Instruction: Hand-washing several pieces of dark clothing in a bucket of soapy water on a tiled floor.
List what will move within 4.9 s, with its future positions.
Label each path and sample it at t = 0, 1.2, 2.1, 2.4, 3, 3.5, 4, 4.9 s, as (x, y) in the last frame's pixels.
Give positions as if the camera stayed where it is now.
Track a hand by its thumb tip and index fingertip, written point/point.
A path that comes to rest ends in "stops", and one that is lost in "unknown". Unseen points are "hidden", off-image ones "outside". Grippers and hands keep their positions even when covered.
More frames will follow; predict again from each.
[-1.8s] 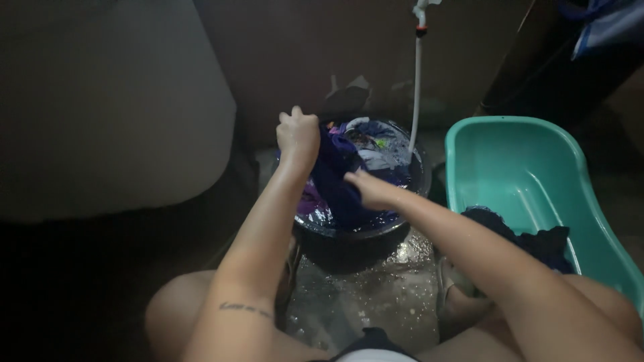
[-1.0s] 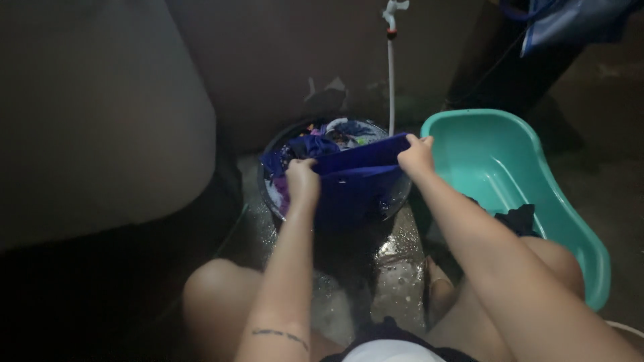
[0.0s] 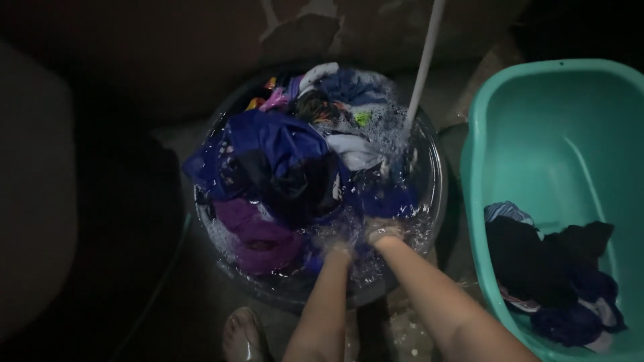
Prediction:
plain royal blue garment: (370, 216) (586, 184) (362, 226) (377, 189) (347, 176) (369, 210) (341, 219) (346, 248)

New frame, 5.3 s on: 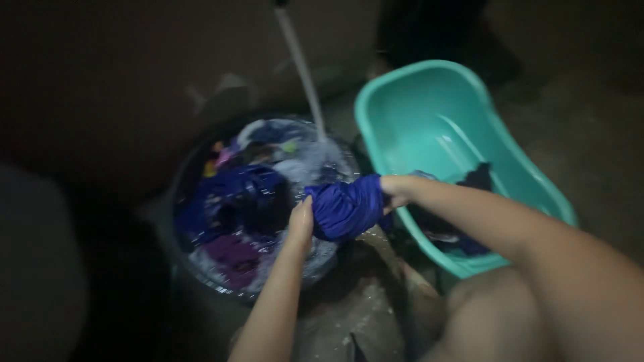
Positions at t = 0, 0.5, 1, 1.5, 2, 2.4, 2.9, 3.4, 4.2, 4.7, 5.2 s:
plain royal blue garment: (345, 208) (421, 188) (420, 158) stops
purple garment: (230, 259) (230, 259) (230, 259) (205, 265) (226, 248) (269, 245) (275, 251) (277, 328) (299, 268) (312, 257) (302, 238)
left hand: (310, 197)/(319, 202) (377, 172)/(383, 174) (369, 190)/(369, 188) (263, 247)/(257, 242) (260, 246)/(260, 243) (285, 247)/(283, 244) (287, 193)/(277, 194) (278, 212)/(279, 190) (294, 260)/(287, 262) (284, 257)/(277, 239) (322, 257)/(304, 235)
right hand: (361, 194)/(360, 203) (450, 189)/(440, 186) (368, 179)/(365, 184) (292, 200)/(291, 196) (277, 256)/(269, 244) (313, 247)/(311, 243) (303, 197)/(314, 182) (286, 234)/(289, 199) (317, 206)/(307, 211) (351, 213)/(350, 179) (324, 244)/(324, 216)

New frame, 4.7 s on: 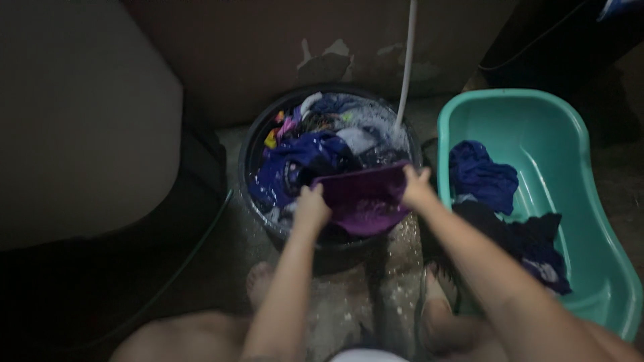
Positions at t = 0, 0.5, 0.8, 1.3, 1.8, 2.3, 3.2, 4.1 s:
purple garment: (364, 199) (353, 211) (362, 218) (359, 213) (393, 94) (355, 201) (341, 151) (366, 173)
left hand: (324, 204)/(323, 187) (351, 222)/(343, 198) (352, 225)/(352, 210) (346, 198)/(343, 191) (423, 135)/(382, 54) (361, 198)/(346, 192) (299, 119)/(315, 119) (352, 154)/(354, 155)
right hand: (394, 194)/(406, 164) (357, 213)/(365, 190) (358, 221)/(364, 207) (385, 189)/(384, 188) (406, 71)/(398, 43) (355, 221)/(357, 210) (371, 165)/(383, 145) (375, 145)/(368, 150)

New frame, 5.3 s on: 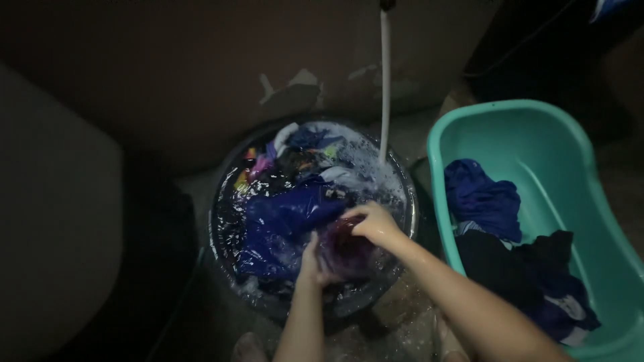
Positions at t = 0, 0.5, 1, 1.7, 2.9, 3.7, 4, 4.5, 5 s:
purple garment: (347, 246) (338, 195) (358, 206) (352, 242) (534, 194) stops
blue and black printed jersey: (287, 226) (287, 226) (287, 226) (287, 226) (287, 226) (286, 215) (283, 225) (310, 241) (363, 253)
left hand: (316, 229)/(338, 229) (300, 192)/(321, 184) (374, 241)/(363, 241) (398, 286)/(396, 267) (379, 213)/(378, 209) (315, 228)/(304, 219) (269, 235)/(246, 225) (318, 227)/(317, 221) (309, 227)/(311, 230)
right hand: (353, 231)/(347, 216) (347, 260)/(344, 192) (332, 192)/(332, 210) (325, 241)/(333, 234) (391, 198)/(391, 199) (333, 229)/(332, 215) (329, 223)/(328, 212) (341, 210)/(337, 208) (417, 224)/(421, 201)

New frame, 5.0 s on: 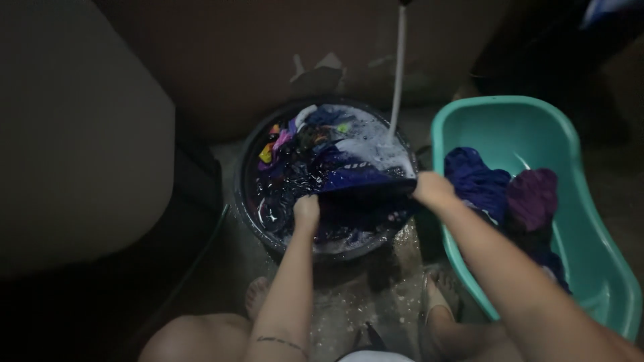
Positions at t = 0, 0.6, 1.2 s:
blue and black printed jersey: (364, 201) (362, 238) (353, 178)
left hand: (317, 197)/(318, 201) (349, 116)/(348, 121) (332, 76)/(317, 81)
right hand: (412, 196)/(417, 178) (392, 112)/(385, 108) (390, 79)/(406, 57)

